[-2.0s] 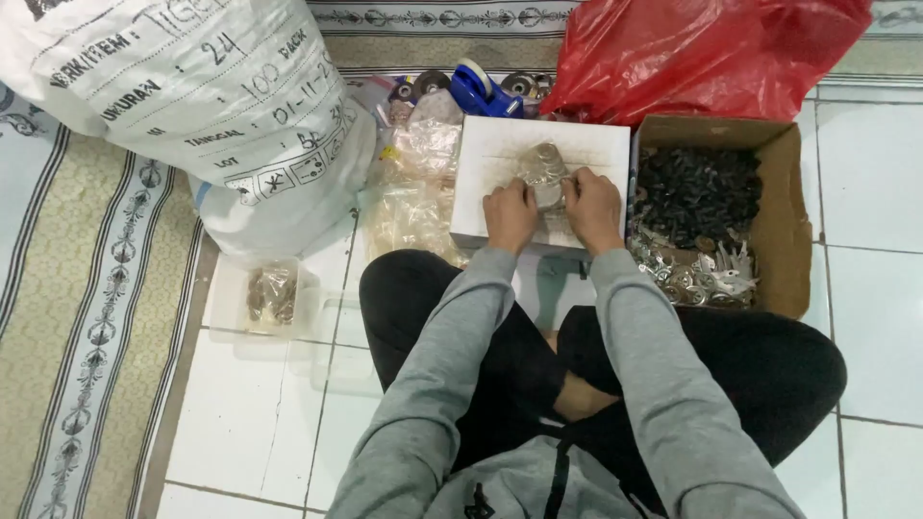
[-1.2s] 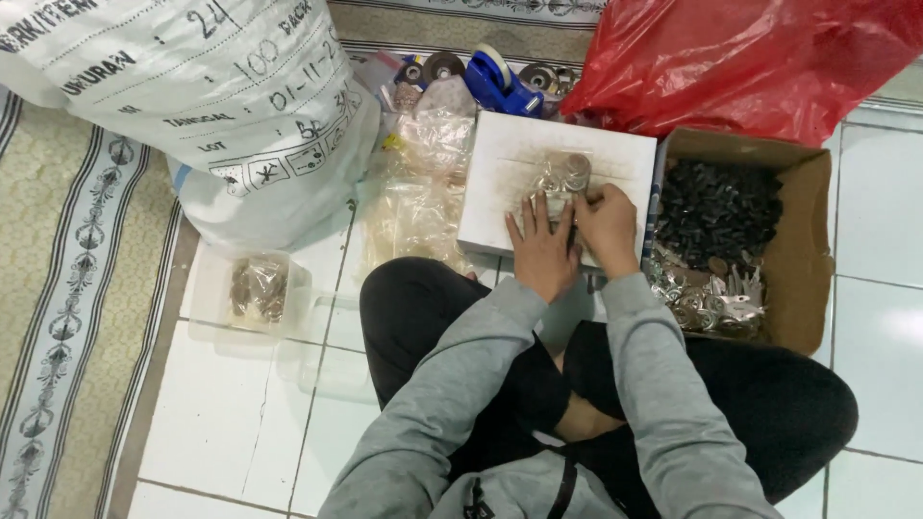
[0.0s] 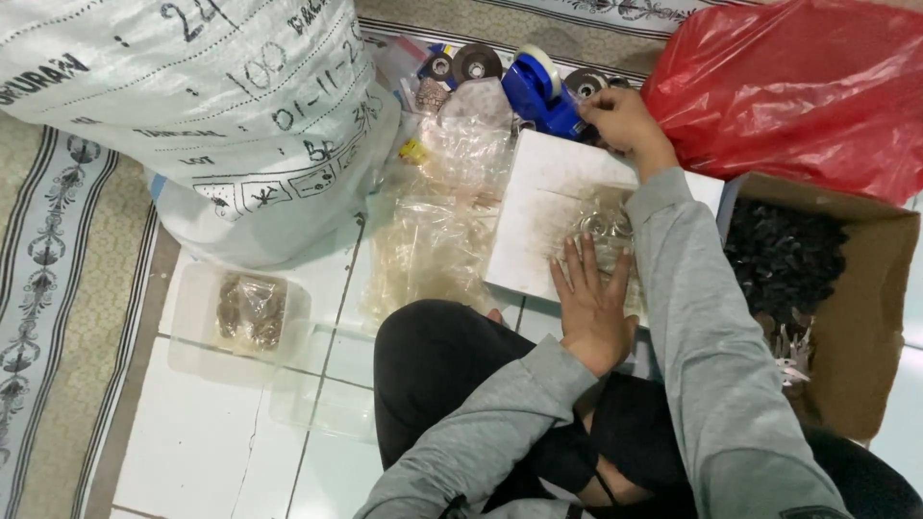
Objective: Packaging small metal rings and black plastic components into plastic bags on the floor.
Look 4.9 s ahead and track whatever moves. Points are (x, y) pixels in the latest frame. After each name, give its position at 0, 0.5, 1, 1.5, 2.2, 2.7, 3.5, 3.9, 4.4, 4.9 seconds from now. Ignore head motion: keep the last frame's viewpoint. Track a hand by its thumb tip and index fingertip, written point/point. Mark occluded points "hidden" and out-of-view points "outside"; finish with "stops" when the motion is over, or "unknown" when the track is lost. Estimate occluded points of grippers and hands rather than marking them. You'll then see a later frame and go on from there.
clear plastic bag filled with metal rings: (607, 226) (612, 225) (607, 223) (610, 220) (615, 215) (618, 219) (610, 214) (611, 212) (624, 225) (630, 228)
left hand: (640, 317)/(626, 251) (642, 318)/(627, 250) (642, 316)/(628, 249) (641, 314)/(628, 247) (640, 311)/(616, 257) (637, 311)/(618, 258) (629, 313)/(607, 258) (622, 302)/(603, 248) (617, 274)/(609, 253) (608, 207)/(616, 206)
right hand: (578, 107)/(578, 111) (587, 127)/(592, 126) (589, 126)/(595, 131) (600, 118)/(596, 122) (616, 230)/(634, 219) (608, 239)/(655, 230) (605, 223)/(614, 219) (605, 228)/(605, 222) (634, 217)/(651, 231) (650, 252)/(679, 220)

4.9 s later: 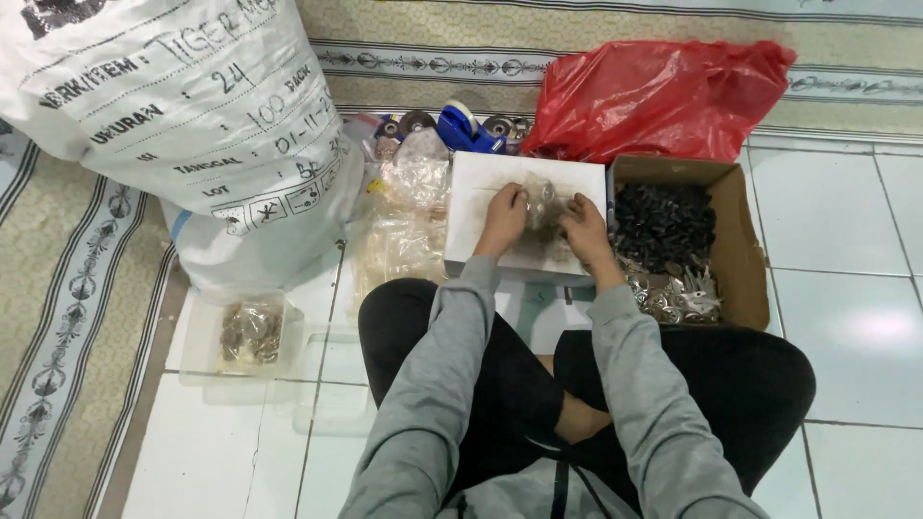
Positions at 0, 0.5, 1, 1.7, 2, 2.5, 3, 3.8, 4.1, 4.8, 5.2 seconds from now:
clear plastic bag filled with metal rings: (542, 206) (530, 218) (548, 227) (549, 230) (559, 236) (560, 230) (559, 227) (302, 308) (256, 345) stops
left hand: (522, 192)/(528, 193) (511, 197)/(521, 187) (543, 218)/(542, 211) (554, 212)/(538, 210) (557, 220)/(540, 211) (556, 212)/(541, 202) (551, 217)/(541, 211) (253, 332)/(261, 327) (230, 378)/(189, 367) (328, 315)/(314, 298) (436, 263)/(423, 248)
right hand: (560, 219)/(577, 196) (545, 195)/(532, 211) (559, 218)/(562, 214) (566, 218)/(572, 206) (568, 216)/(573, 209) (572, 213)/(574, 214) (576, 214)/(576, 212) (285, 298)/(285, 289) (263, 325)/(238, 296) (382, 299)/(362, 287) (618, 305)/(610, 290)

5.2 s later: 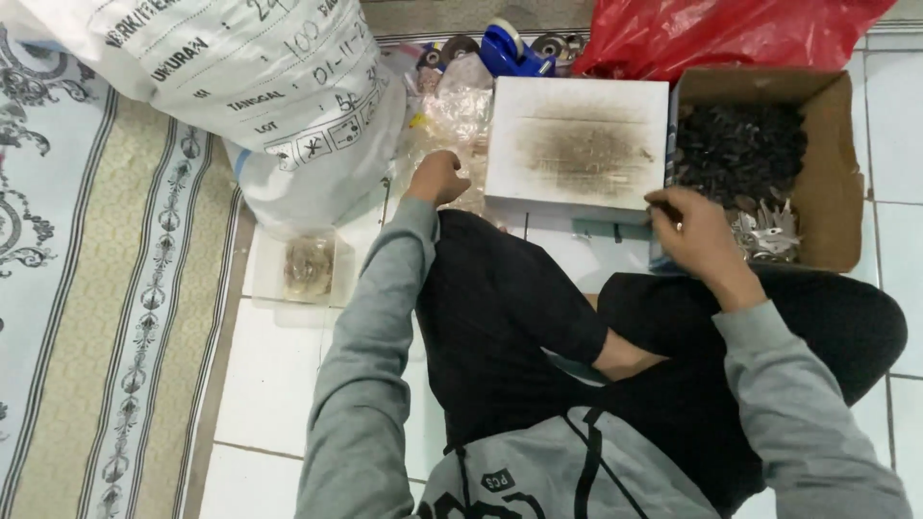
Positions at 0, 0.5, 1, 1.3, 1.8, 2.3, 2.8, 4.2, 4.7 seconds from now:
bunch of three silver metal rings: hidden hidden hidden hidden hidden hidden hidden (741, 187) (600, 141)
left hand: (468, 182)/(456, 167) (464, 176)/(463, 168) (425, 188)/(421, 187) (391, 175)/(392, 179) (422, 174)/(420, 148) (675, 213)/(691, 195) (717, 236)/(721, 226) (746, 188)/(747, 178) (598, 138)/(588, 132)
right hand: (651, 212)/(644, 198) (643, 221)/(637, 207) (637, 225)/(632, 212) (634, 223)/(629, 212) (694, 196)/(695, 180) (752, 224)/(749, 215) (767, 234)/(760, 231) (759, 181)/(755, 180) (609, 135)/(611, 137)

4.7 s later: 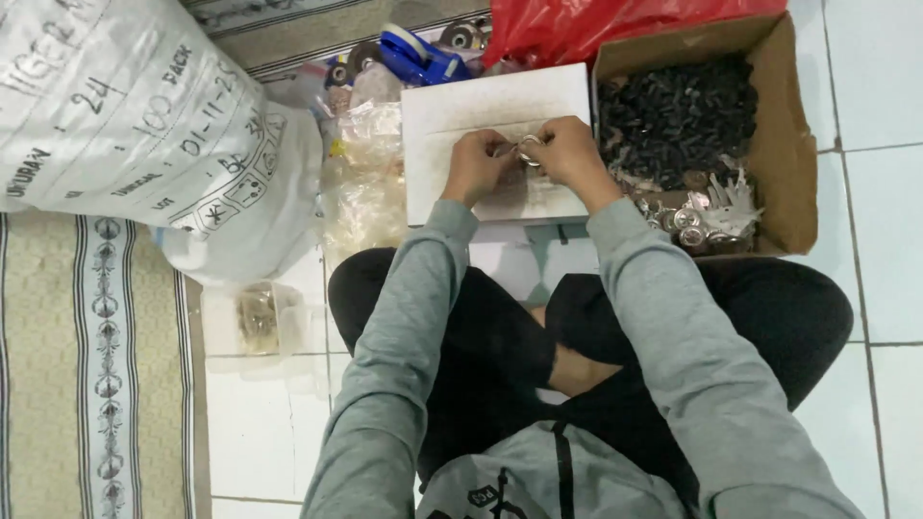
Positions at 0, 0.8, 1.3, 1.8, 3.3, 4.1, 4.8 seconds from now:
round silver metal ring: hidden hidden hidden (662, 143) (545, 156) stops
small bunch of silver metal rings: hidden hidden hidden hidden hidden (715, 203) (592, 162)
left hand: (517, 151)/(508, 145) (566, 167)/(569, 150) (607, 181)/(612, 173) (610, 157)/(608, 140) (683, 219)/(679, 214) (696, 220)/(699, 211) (590, 161)/(590, 153)
right hand: (528, 146)/(533, 147) (718, 149)/(729, 147) (670, 178)/(706, 188) (669, 139)/(668, 147) (731, 218)/(738, 216) (735, 187)/(736, 186) (601, 155)/(595, 151)

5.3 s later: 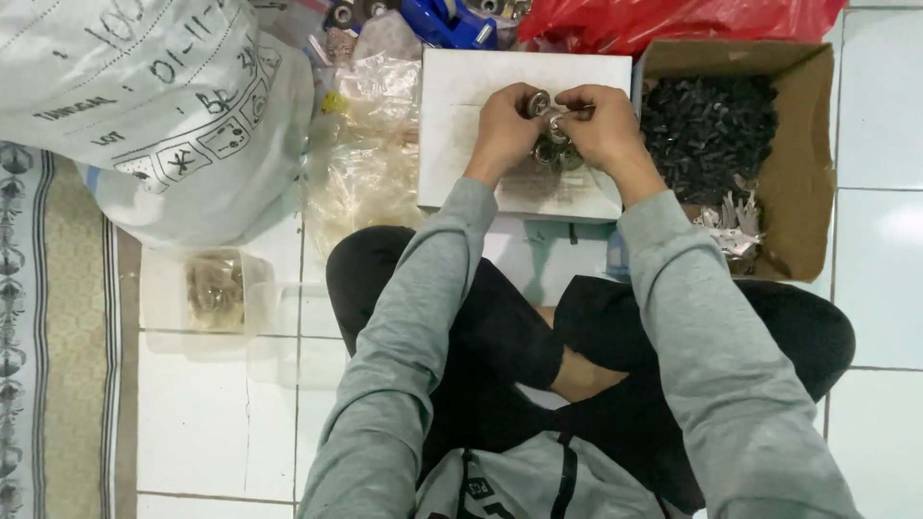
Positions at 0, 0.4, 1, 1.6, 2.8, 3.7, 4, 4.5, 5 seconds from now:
bunch of three silver metal rings: (551, 147) (551, 147) (551, 147) (551, 147) (551, 147) (551, 147) (540, 137) (539, 128) (535, 138)
small bunch of silver metal rings: hidden hidden hidden hidden (681, 233) (555, 130) (547, 126) (540, 120) (541, 128)
left hand: (547, 115)/(545, 109) (535, 116)/(531, 94) (525, 120)/(534, 95) (625, 175)/(643, 156) (696, 238)/(697, 231) (519, 122)/(538, 112) (521, 104)/(514, 71) (538, 125)/(530, 86) (326, 192)/(295, 201)
right hand: (560, 118)/(557, 102) (558, 112)/(560, 97) (568, 91)/(577, 91) (728, 193)/(736, 178) (701, 249)/(702, 239) (584, 127)/(584, 133) (583, 106)/(588, 80) (542, 135)/(556, 93) (558, 140)/(581, 98)

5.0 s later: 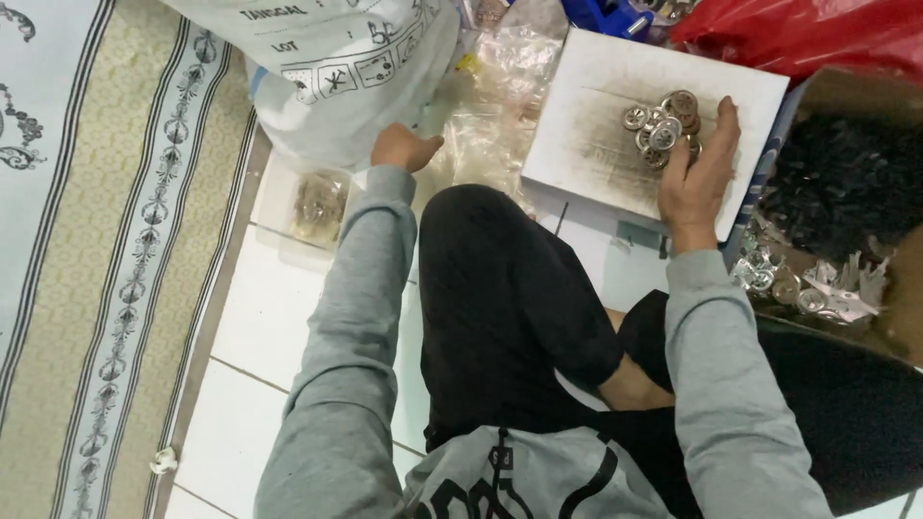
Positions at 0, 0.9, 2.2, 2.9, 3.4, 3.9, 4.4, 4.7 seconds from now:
empty clear plastic bag: hidden (585, 88) (683, 252) (690, 242) (693, 254) (693, 277) (714, 246) (685, 245)
left hand: (442, 139)/(411, 141) (527, 5)/(528, 12) (659, 258)/(666, 265) (645, 274)/(644, 267) (646, 275)/(647, 260) (673, 283)/(676, 273) (660, 281)/(668, 273) (664, 273)/(683, 273)
right hand: (687, 140)/(727, 101) (693, 172)/(690, 141) (679, 266)/(693, 240) (700, 283)/(697, 272) (685, 291)/(684, 283) (705, 296)/(711, 266) (731, 294)/(768, 273) (709, 277)/(712, 271)

